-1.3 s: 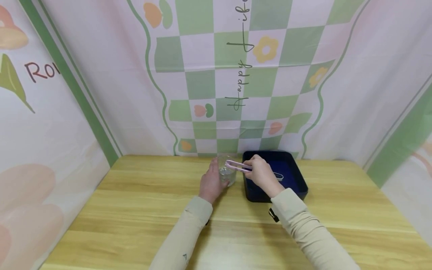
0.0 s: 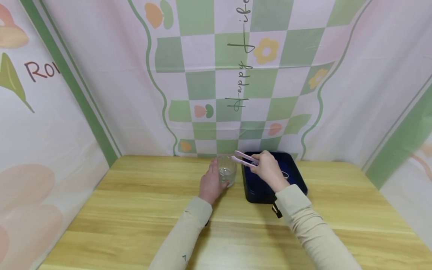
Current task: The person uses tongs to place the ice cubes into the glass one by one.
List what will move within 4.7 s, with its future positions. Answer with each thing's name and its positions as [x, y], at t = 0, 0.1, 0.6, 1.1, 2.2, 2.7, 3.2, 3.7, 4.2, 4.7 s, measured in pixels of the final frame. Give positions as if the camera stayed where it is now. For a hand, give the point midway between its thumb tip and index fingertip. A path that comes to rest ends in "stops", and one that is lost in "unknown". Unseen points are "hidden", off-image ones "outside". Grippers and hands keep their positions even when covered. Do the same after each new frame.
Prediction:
pink tongs: [247, 160] [252, 160] [266, 160] [271, 163] [270, 166] [271, 166] [271, 167] [272, 166] [274, 166] [270, 162]
right hand: [261, 163] [265, 162] [278, 164] [283, 167] [283, 171] [284, 172] [283, 173] [284, 172] [286, 169] [283, 166]

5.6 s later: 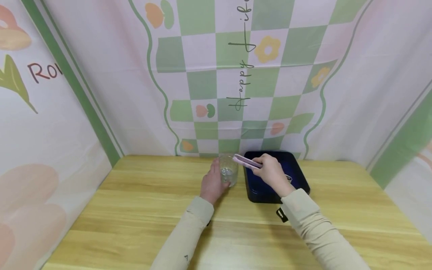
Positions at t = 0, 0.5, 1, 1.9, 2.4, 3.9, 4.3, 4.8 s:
pink tongs: [250, 164] [243, 168] [243, 167] [263, 157] [270, 162] [266, 166] stops
clear ice cube: [235, 158] [229, 164] [229, 166] hidden hidden hidden hidden hidden
right hand: [262, 166] [256, 170] [256, 169] [276, 162] [283, 168] [278, 170] stops

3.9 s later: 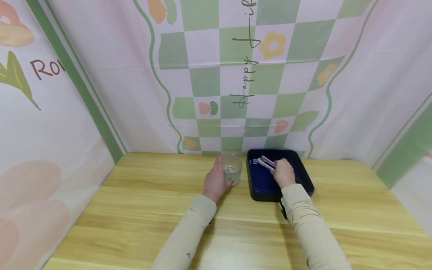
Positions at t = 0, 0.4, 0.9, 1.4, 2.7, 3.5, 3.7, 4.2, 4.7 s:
pink tongs: [269, 165] [269, 165] [271, 166] [268, 162] [245, 167] [254, 158] [259, 155] [266, 157] [265, 165]
clear ice cube: [260, 161] [260, 161] [261, 161] [254, 157] [231, 163] hidden hidden hidden hidden
right hand: [282, 169] [282, 169] [284, 169] [280, 165] [258, 170] [266, 160] [272, 158] [279, 162] [278, 169]

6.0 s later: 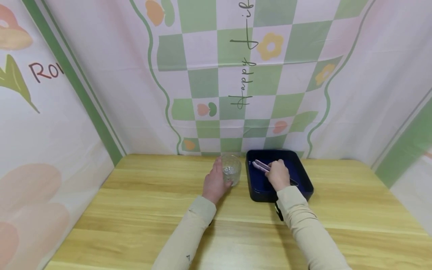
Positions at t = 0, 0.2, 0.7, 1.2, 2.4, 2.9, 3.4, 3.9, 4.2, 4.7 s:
pink tongs: [264, 167] [266, 167] [267, 165] [263, 160] [243, 168] [243, 167] [242, 167] [249, 159] [259, 156] [260, 162]
clear ice cube: [254, 163] [256, 163] [256, 160] [249, 156] [229, 165] [230, 165] hidden hidden hidden hidden
right hand: [276, 171] [278, 171] [279, 168] [276, 163] [255, 171] [256, 170] [256, 169] [263, 162] [272, 159] [274, 166]

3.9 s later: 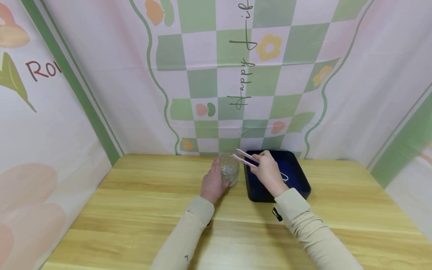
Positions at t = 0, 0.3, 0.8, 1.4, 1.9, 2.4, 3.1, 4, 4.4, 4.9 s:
pink tongs: [247, 159] [257, 156] [259, 162] [258, 166] [258, 166] [258, 167] [257, 165] [256, 165] [256, 166] [262, 167]
right hand: [261, 162] [270, 159] [272, 166] [271, 170] [271, 169] [271, 169] [270, 169] [269, 168] [270, 168] [276, 169]

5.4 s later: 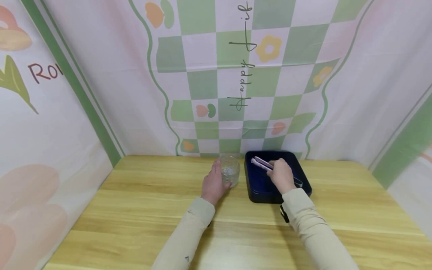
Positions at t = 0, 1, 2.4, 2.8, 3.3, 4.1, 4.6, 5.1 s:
pink tongs: [265, 165] [250, 159] [241, 168] [241, 168] [241, 167] [250, 157] [291, 148] [319, 161]
clear ice cube: [252, 160] [233, 154] [228, 164] [228, 165] hidden hidden hidden hidden
left hand: [234, 171] [234, 171] [234, 171] [234, 171] [233, 171] [233, 171] [232, 168] [223, 162]
right hand: [279, 168] [263, 161] [254, 170] [254, 170] [255, 170] [265, 161] [304, 156] [330, 172]

